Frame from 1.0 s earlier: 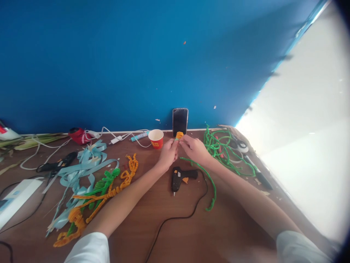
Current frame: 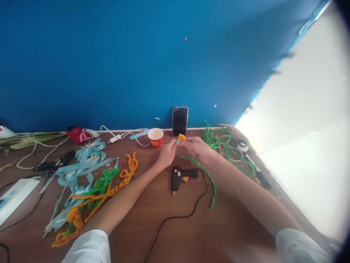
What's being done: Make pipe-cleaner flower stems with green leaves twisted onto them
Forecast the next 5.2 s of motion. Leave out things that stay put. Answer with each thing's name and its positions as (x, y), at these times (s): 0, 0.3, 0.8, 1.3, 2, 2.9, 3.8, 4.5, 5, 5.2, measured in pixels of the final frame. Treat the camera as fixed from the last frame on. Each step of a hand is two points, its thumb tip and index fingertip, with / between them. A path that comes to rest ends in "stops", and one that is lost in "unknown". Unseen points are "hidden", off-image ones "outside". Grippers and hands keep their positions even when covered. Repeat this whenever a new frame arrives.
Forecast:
orange pipe-cleaner flower with pale blue wrapped stem: (180, 139) (182, 140) (182, 138) (182, 140) (180, 141) (181, 141) (186, 140) (190, 141) (187, 149) (187, 144)
left hand: (179, 143)/(181, 146) (180, 144)/(181, 148) (180, 142)/(181, 141) (180, 142)/(178, 148) (181, 143)/(177, 149) (183, 142)/(178, 147) (185, 141)/(179, 147) (188, 140)/(183, 146) (185, 147)/(178, 153) (184, 147)/(182, 153)
right hand: (181, 142)/(183, 145) (182, 143)/(184, 145) (183, 141)/(184, 145) (187, 146)/(185, 146) (187, 141)/(187, 145) (188, 138)/(185, 140) (193, 132)/(191, 135) (202, 124)/(200, 127) (235, 107)/(229, 112) (241, 110)/(237, 114)

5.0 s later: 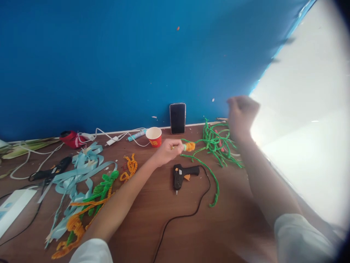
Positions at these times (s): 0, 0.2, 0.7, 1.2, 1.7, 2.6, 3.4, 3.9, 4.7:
orange pipe-cleaner flower with pale blue wrapped stem: (187, 147) (187, 142) (181, 139) (178, 135) (170, 131) (177, 133) (178, 134) (180, 134) (173, 131)
green pipe cleaner: (201, 141) (201, 141) (201, 141) (201, 141) (193, 133) (200, 114) (206, 110) (188, 134) (186, 137)
left hand: (185, 146)/(178, 152) (184, 145)/(182, 151) (182, 144)/(182, 142) (178, 138)/(178, 145) (170, 133)/(172, 140) (179, 137)/(181, 138) (179, 137)/(184, 137) (186, 142)/(185, 142) (176, 136)/(179, 133)
right hand: (235, 101)/(229, 106) (240, 103)/(237, 107) (231, 115)/(228, 114) (187, 140)/(188, 142) (192, 133)/(192, 135) (209, 121)/(199, 112) (215, 115)/(217, 115) (191, 131)/(194, 133) (191, 135)/(189, 139)

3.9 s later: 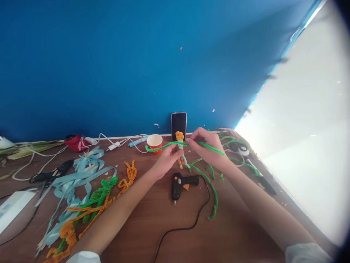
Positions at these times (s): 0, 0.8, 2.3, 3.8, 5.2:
orange pipe-cleaner flower with pale blue wrapped stem: (180, 142) (173, 139) (179, 144) (178, 146) (181, 148)
left hand: (185, 150)/(184, 151) (176, 145)/(178, 142) (185, 156)/(187, 145) (183, 149)/(183, 153) (180, 149)/(178, 156)
right hand: (190, 140)/(193, 142) (190, 144)/(189, 147) (193, 151)/(193, 150) (193, 140)/(191, 142) (187, 147)/(187, 146)

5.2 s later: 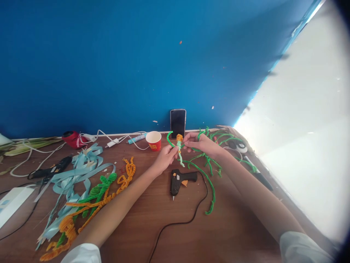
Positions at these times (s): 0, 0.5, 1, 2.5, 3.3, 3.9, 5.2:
green pipe cleaner: (187, 145) (185, 136) (189, 138) (192, 146) (192, 148) (194, 167) (194, 147)
left hand: (178, 146)/(177, 153) (177, 145)/(176, 151) (178, 147)/(178, 154) (182, 148)/(181, 145) (179, 145)/(178, 144) (181, 150)/(181, 152) (179, 146)/(180, 145)
right hand: (185, 144)/(185, 143) (184, 147)/(180, 141) (183, 141)/(182, 144) (185, 152)/(186, 150) (182, 152)/(180, 152) (186, 154)/(183, 156) (184, 144)/(182, 147)

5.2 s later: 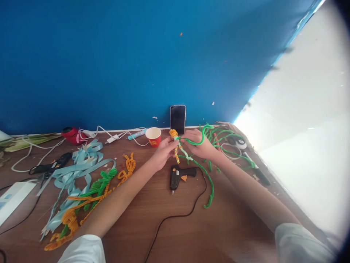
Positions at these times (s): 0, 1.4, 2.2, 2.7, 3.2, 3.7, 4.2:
orange pipe-cleaner flower with pale blue wrapped stem: (177, 142) (186, 153) (171, 140) (174, 141) (175, 141) (178, 141) (171, 141)
green pipe cleaner: (193, 142) (184, 136) (177, 139) (183, 146) (184, 140) (188, 143) (181, 138)
left hand: (179, 142)/(179, 140) (183, 153)/(185, 152) (175, 139)/(176, 139) (180, 145)/(180, 144) (177, 145)/(177, 145) (176, 145)/(176, 147) (174, 140)/(174, 142)
right hand: (184, 140)/(182, 142) (182, 147)/(188, 148) (180, 144)/(178, 142) (185, 143)/(180, 145) (181, 141)/(180, 144) (181, 139)/(184, 142) (192, 136)/(181, 137)

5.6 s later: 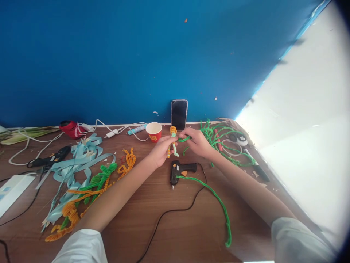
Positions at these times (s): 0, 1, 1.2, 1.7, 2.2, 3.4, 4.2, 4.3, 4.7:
orange pipe-cleaner flower with pale blue wrapped stem: (173, 137) (175, 134) (182, 141) (173, 133) (173, 134) (173, 136) (179, 136) (181, 139) (168, 135)
green pipe cleaner: (185, 139) (184, 135) (187, 146) (182, 134) (185, 136) (184, 143) (189, 142) (190, 146) (184, 138)
right hand: (183, 136)/(180, 140) (182, 132)/(184, 138) (181, 136)/(189, 143) (185, 131)/(185, 128) (185, 134)/(182, 135) (187, 136)/(180, 136) (181, 134)/(187, 142) (181, 134)/(187, 142) (186, 135)/(179, 130)

